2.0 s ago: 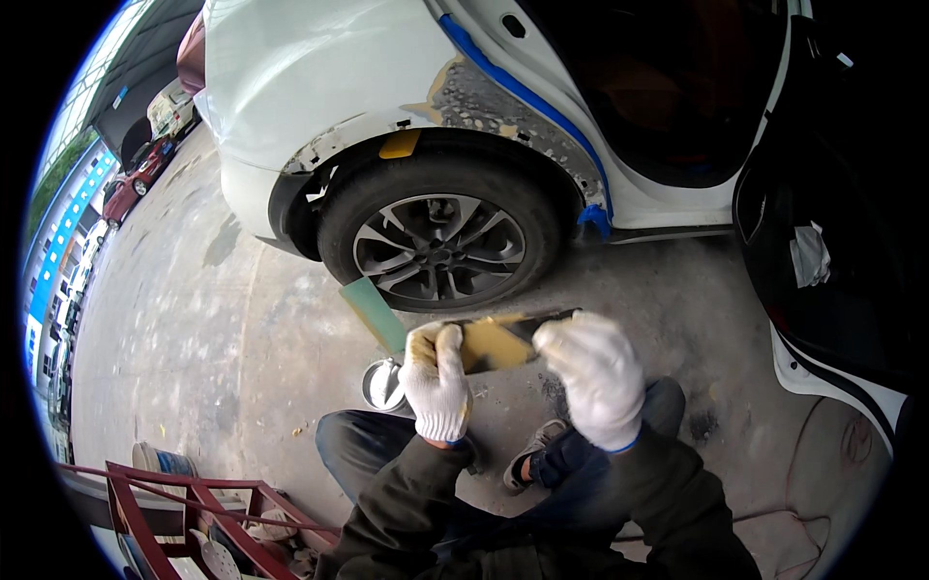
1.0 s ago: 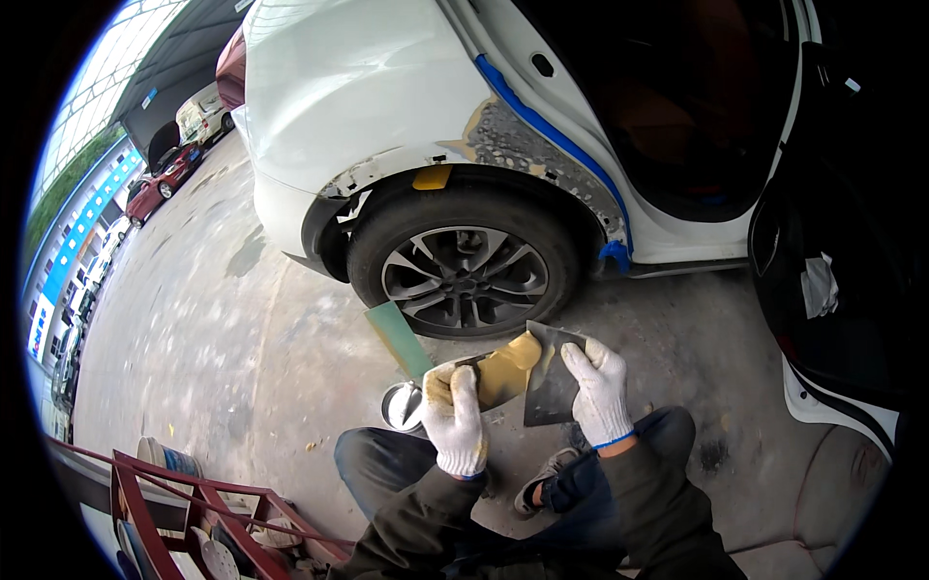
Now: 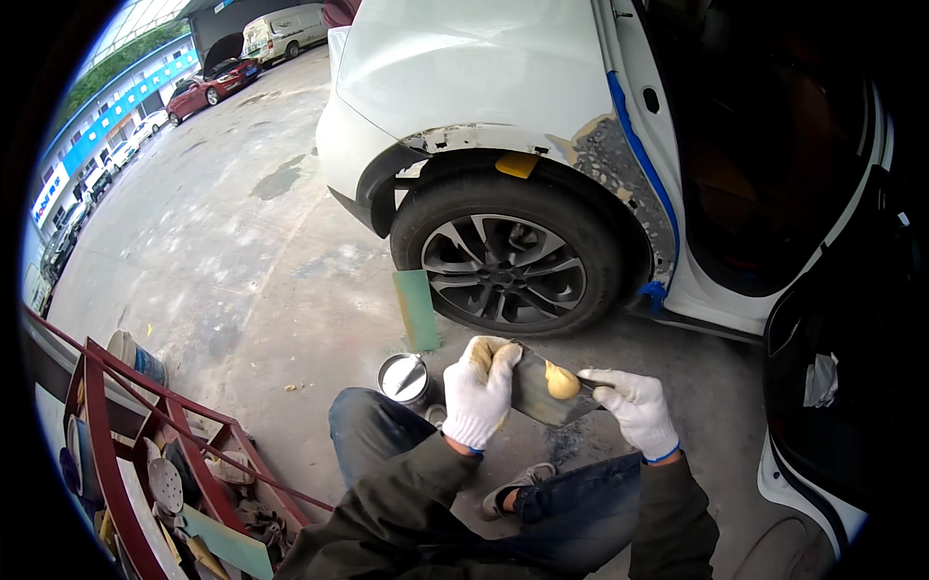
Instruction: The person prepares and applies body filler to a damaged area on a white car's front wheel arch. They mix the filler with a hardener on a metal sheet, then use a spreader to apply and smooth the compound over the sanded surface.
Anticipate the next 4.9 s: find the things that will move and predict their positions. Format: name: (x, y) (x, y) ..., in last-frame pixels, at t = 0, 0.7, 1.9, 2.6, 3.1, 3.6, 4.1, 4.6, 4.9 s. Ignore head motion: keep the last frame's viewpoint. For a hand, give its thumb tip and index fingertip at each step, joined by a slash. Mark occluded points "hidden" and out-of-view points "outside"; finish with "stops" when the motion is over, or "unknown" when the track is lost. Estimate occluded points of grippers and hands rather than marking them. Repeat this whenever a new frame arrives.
metal mixing blade: (546, 389) (544, 368) (538, 359) (547, 388) (532, 371) (533, 377) (548, 394) (541, 377) (541, 380)
dark flat spreader: (584, 381) (566, 394) (555, 393) (594, 364) (549, 404) (571, 376) (599, 377) (629, 372) (583, 400)
left hand: (512, 349)/(508, 352) (505, 355)/(502, 354) (514, 356)/(515, 345) (516, 356)/(518, 349) (492, 350)/(494, 352) (498, 360)/(499, 364) (517, 362)/(518, 365) (498, 354)/(500, 357) (520, 369)/(521, 372)
right hand: (593, 394)/(586, 377) (543, 429)/(536, 409) (538, 422)/(532, 408) (602, 370)/(598, 355) (537, 430)/(529, 412) (546, 408)/(542, 390) (606, 389)/(597, 369) (645, 356)/(635, 348) (599, 373)/(589, 374)

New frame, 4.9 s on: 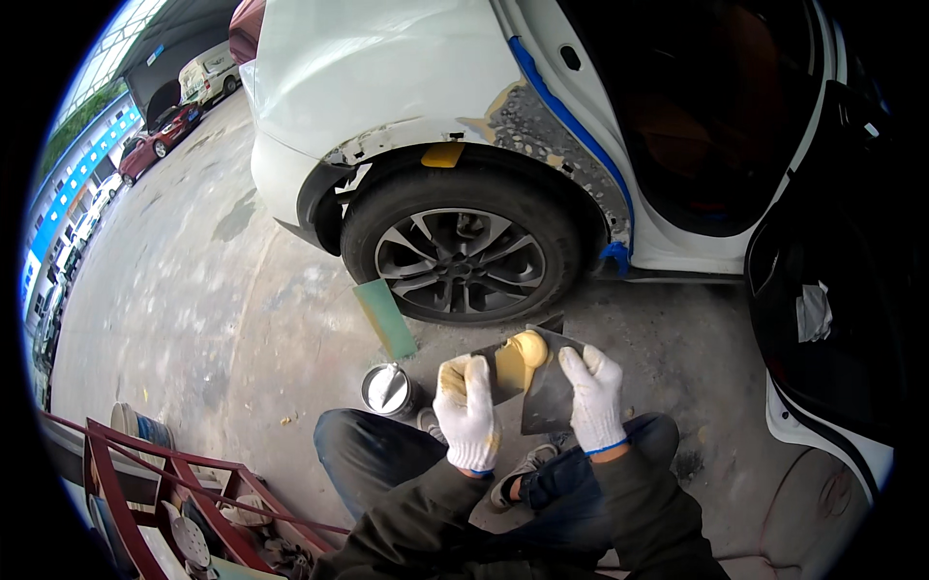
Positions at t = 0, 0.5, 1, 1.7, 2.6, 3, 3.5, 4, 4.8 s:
metal mixing blade: (502, 370) (540, 392) (509, 372) (508, 355) (512, 378) (502, 355) (516, 374) (491, 369) (540, 408)
dark flat spreader: (555, 381) (624, 301) (573, 357) (553, 378) (574, 361) (543, 388) (558, 349) (583, 344) (613, 331)
left hand: (477, 364)/(480, 365) (514, 385)/(509, 390) (467, 342)/(466, 346) (460, 345)/(464, 350) (466, 345)/(465, 347) (446, 341)/(450, 344) (468, 352)/(469, 353) (437, 346)/(440, 349) (513, 396)/(504, 394)
right hand: (565, 351)/(555, 353) (628, 322)/(615, 309) (571, 371)/(565, 345) (531, 410)/(527, 393) (577, 372)/(572, 349) (524, 420)/(512, 404) (569, 383)/(564, 354) (603, 347)/(596, 332) (655, 332)/(641, 311)

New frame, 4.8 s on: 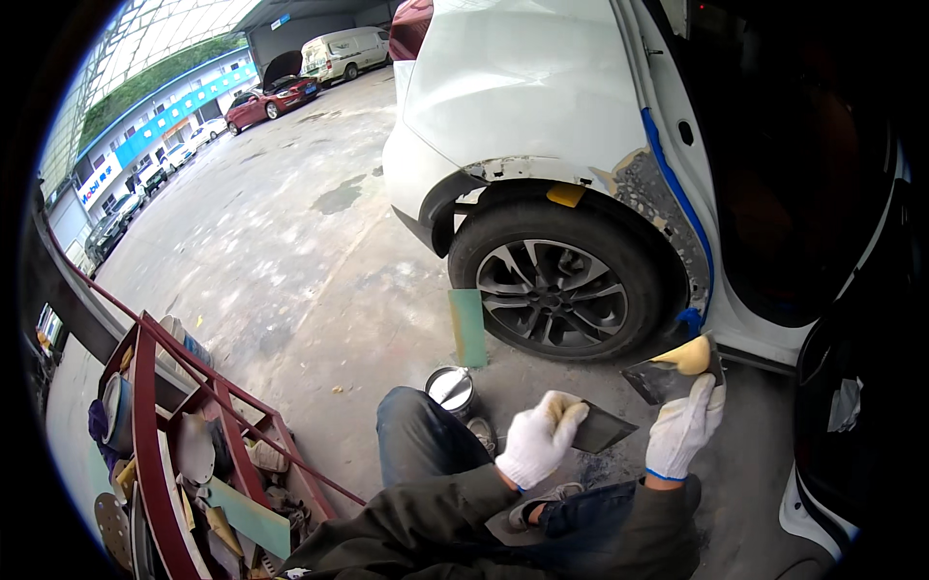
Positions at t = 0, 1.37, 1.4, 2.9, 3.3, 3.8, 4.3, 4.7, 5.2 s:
metal mixing blade: (597, 426) (569, 262) (572, 257) (477, 274) (486, 265) (486, 262) (486, 268) (537, 259) (572, 222)
dark flat spreader: (674, 373) hidden hidden (643, 179) (647, 178) (640, 182) (607, 216) (599, 243) (582, 236)
left hand: (577, 409)/(569, 407) (543, 247)/(549, 254) (536, 241)/(540, 248) (464, 263)/(465, 231) (462, 225)/(471, 237) (455, 219)/(464, 232) (455, 225)/(465, 237) (519, 222)/(520, 234) (545, 201)/(550, 211)
right hand: (707, 378)/(699, 363) (704, 332)/(713, 317) (704, 332)/(713, 317) (623, 190)/(635, 167) (630, 190)/(641, 166) (627, 195)/(637, 174) (583, 221)/(583, 207) (601, 261)/(604, 238) (567, 259)/(565, 240)

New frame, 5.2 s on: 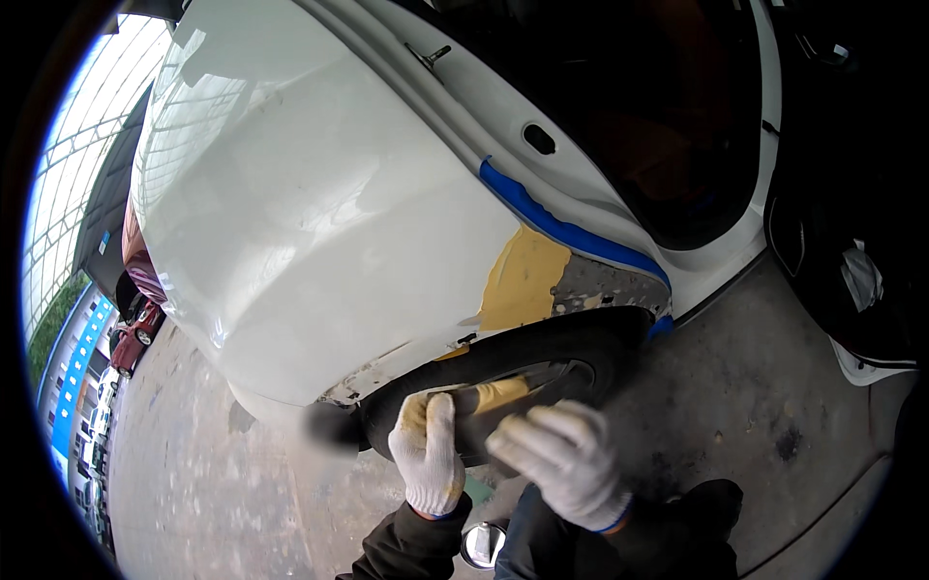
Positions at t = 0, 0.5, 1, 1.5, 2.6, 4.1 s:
metal mixing blade: (491, 396) (400, 456) (407, 473) (410, 474) (450, 411) (490, 458)
dark flat spreader: (520, 413) (562, 276) (541, 290) (513, 334) (521, 431) (561, 360)
left hand: (438, 399)/(452, 398) (324, 460)/(345, 451) (333, 470)/(356, 471) (340, 469)/(360, 469) (381, 419)/(398, 410) (427, 444)/(440, 438)
right hand: (524, 457)/(504, 439) (554, 312)/(546, 274) (521, 319)/(523, 282) (483, 365)/(476, 352) (533, 460)/(515, 436) (569, 390)/(560, 371)

